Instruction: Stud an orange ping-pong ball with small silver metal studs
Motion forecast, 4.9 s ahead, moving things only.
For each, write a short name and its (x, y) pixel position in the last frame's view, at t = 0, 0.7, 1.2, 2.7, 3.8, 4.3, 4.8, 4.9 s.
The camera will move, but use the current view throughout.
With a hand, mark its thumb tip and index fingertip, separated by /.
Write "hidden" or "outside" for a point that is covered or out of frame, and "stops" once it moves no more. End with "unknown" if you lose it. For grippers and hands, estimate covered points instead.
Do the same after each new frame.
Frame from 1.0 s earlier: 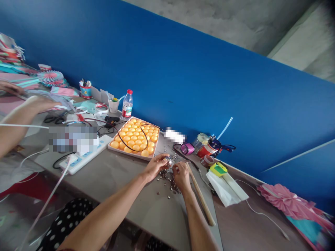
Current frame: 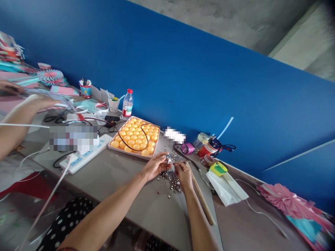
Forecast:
left hand: (167, 157)/(168, 154) (165, 155)/(164, 154) (166, 156)/(166, 152) (167, 157)/(167, 160) stops

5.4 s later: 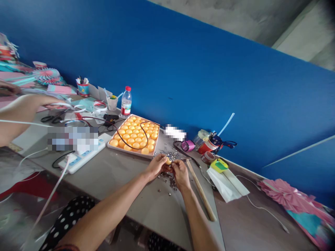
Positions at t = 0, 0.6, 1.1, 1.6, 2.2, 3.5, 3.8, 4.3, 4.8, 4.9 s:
right hand: (172, 163)/(174, 163) (176, 163)/(176, 160) (174, 167)/(172, 169) (180, 159)/(178, 161) (173, 163)/(173, 163) (174, 164)/(174, 161) (169, 169)/(167, 167) (181, 159)/(179, 164) unknown

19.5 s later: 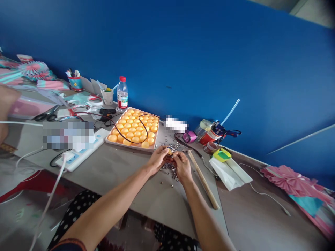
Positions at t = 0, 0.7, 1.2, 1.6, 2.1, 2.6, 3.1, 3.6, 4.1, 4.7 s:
right hand: (174, 155)/(174, 156) (173, 156)/(173, 157) (179, 153)/(178, 155) (174, 161)/(173, 160) (170, 163)/(170, 160) (176, 157)/(174, 159) (177, 154)/(177, 155) (175, 155)/(175, 156) stops

